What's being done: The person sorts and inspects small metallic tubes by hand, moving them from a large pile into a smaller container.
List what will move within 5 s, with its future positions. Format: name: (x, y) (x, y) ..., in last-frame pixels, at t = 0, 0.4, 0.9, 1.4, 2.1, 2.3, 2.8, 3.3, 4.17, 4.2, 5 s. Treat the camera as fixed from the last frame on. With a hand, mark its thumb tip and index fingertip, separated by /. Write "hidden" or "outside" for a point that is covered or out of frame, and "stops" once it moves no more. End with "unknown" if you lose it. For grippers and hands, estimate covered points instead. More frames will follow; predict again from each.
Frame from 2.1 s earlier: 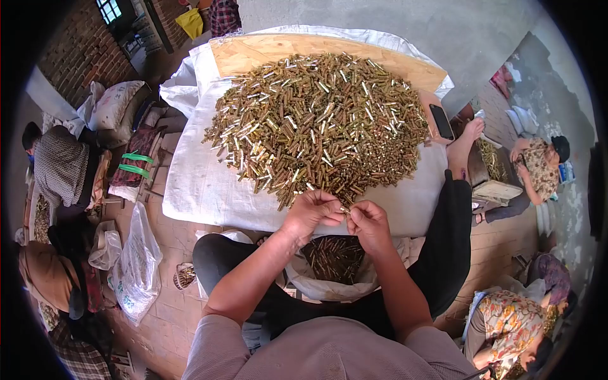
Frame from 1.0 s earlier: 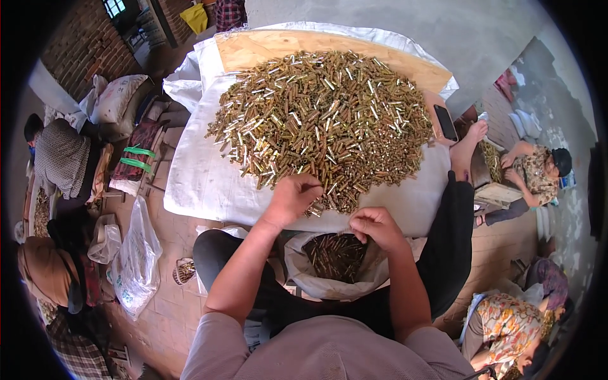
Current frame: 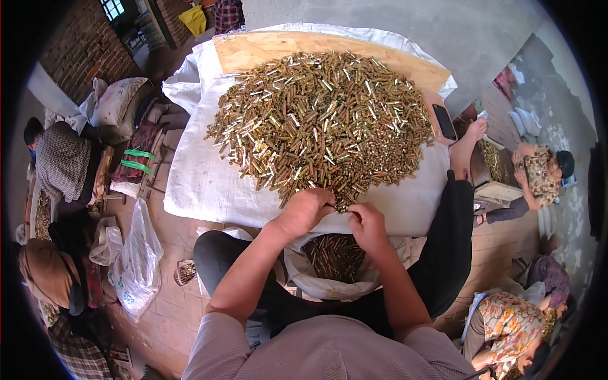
small brass tube: (332, 206) (343, 209) (345, 209) (349, 211) hidden hidden hidden hidden hidden hidden hidden
small brass tube: hidden hidden hidden hidden hidden hidden hidden (312, 192) (343, 207) (344, 207) (349, 210)
left hand: (330, 209)/(331, 201) (338, 213)/(339, 206) (342, 212)/(342, 206) (346, 213)/(345, 207) (329, 200)/(329, 193) (315, 202)/(318, 197) (302, 196)/(309, 191) (306, 196)/(310, 190) (338, 197)/(337, 196) (339, 198)/(337, 197) (343, 201)/(341, 202)

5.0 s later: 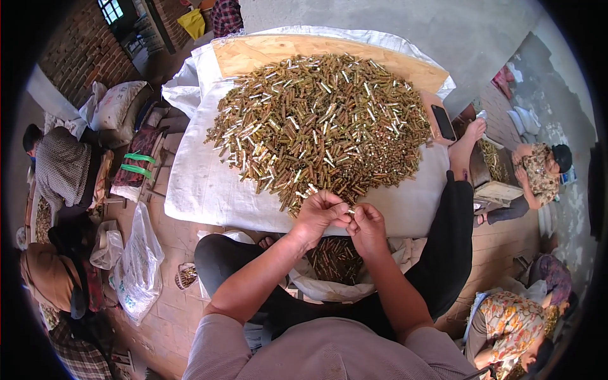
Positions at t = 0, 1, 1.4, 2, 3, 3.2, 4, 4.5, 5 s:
small brass tube: hidden hidden (328, 208) (342, 212) hidden hidden hidden hidden hidden
small brass tube: hidden hidden hidden hidden hidden hidden (318, 206) (335, 212) (340, 216)
left hand: (343, 203)/(342, 204) (305, 210)/(306, 210) (325, 211)/(323, 204) (336, 211)/(336, 213) (319, 205)/(319, 204) (299, 215)/(303, 214) (316, 210)/(318, 203) (329, 215)/(331, 208) (335, 217)/(337, 211)
right hand: (360, 208)/(354, 209) (344, 218)/(346, 212) (346, 212)/(346, 213) (352, 210)/(350, 210) (355, 216)/(354, 218) (347, 224)/(347, 222) (344, 219)/(347, 216) (349, 210)/(345, 210) (349, 211)/(348, 215)

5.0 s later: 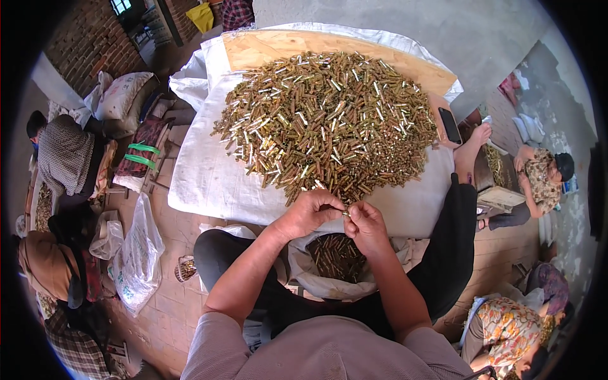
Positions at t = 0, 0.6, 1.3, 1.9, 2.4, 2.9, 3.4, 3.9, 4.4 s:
small brass tube: hidden hidden hidden (323, 206) (339, 209) (342, 210) (347, 211) (351, 211) hidden
left hand: (340, 214)/(342, 208) (346, 217)/(347, 211) (306, 213)/(307, 213) (321, 211)/(324, 204) (331, 201)/(332, 196) (334, 203)/(334, 200) (338, 207)/(338, 205) (342, 206)/(343, 204) (293, 191)/(292, 189)
right hand: (354, 208)/(353, 213) (358, 209)/(354, 215) (343, 217)/(344, 212) (347, 220)/(346, 218) (349, 211)/(347, 210) (352, 210)/(350, 209) (356, 211)/(353, 210) (360, 210)/(354, 207) (348, 227)/(346, 226)

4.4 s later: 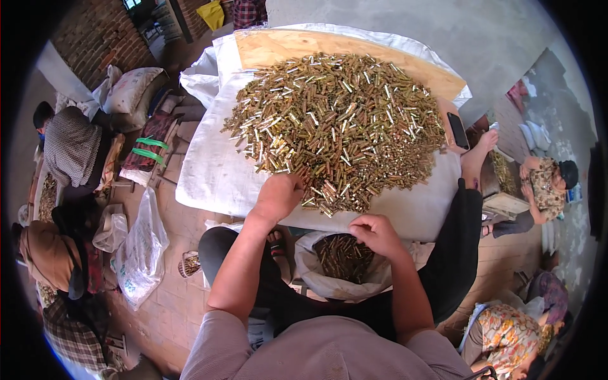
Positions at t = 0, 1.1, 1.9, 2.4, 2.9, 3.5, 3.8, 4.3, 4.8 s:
small brass tube: hidden (327, 198) (349, 215) (352, 216) (359, 219) hidden hidden hidden hidden
small brass tube: hidden hidden hidden hidden hidden hidden hidden (335, 201) (349, 214)
left hand: (302, 190)/(300, 188) (325, 204)/(329, 199) (342, 218)/(347, 215) (347, 217)/(350, 212) (353, 219)/(356, 217) (297, 191)/(296, 187) (301, 189)/(299, 184) (333, 195)/(334, 191) (345, 204)/(343, 203)
right hand: (355, 228)/(353, 227) (368, 219)/(369, 216) (358, 217)/(357, 214) (361, 215)/(358, 215) (367, 215)/(364, 216) (370, 217)/(372, 213) (369, 210)/(373, 207) (366, 212)/(368, 206) (357, 215)/(355, 211)

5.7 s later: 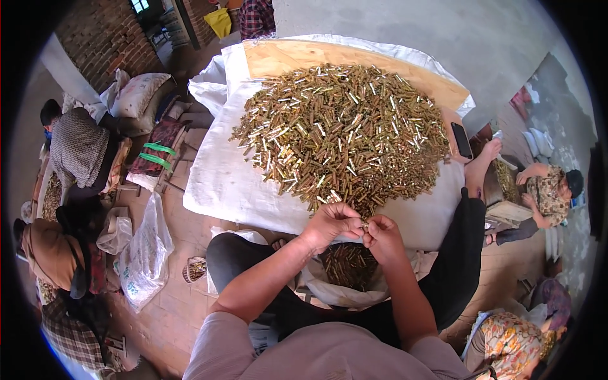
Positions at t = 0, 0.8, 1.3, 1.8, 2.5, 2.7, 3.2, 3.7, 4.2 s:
small brass tube: hidden hidden hidden hidden (332, 200) (342, 204) (358, 217) (360, 222) (364, 225)
left hand: (358, 220)/(358, 220) (358, 219)/(360, 218) (355, 215)/(354, 213) (315, 204)/(308, 202) (329, 201)/(331, 196) (339, 206)/(342, 203) (353, 217)/(356, 214) (355, 221)/(357, 219) (361, 222)/(363, 222)
right hand: (372, 222)/(369, 223) (374, 222)/(371, 220) (371, 223)/(368, 221) (379, 224)/(378, 221) (375, 218)/(374, 212) (378, 216)/(378, 213) (369, 218)/(366, 217) (368, 221)/(366, 220) (371, 223)/(369, 222)

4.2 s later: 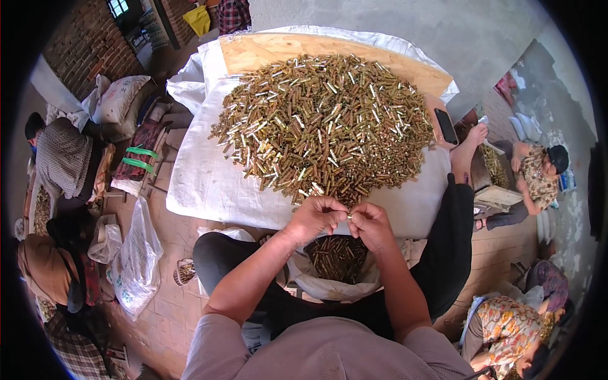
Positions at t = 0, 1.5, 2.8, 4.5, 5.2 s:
small brass tube: hidden (338, 180) (349, 205) hidden hidden
left hand: (346, 213)/(347, 213) (337, 183)/(339, 177) (342, 195)/(343, 194) (332, 192)/(331, 189) (347, 204)/(347, 201)
right hand: (356, 214)/(354, 213) (363, 203)/(362, 198) (359, 206)/(356, 205) (352, 216)/(356, 212) (361, 208)/(361, 205)

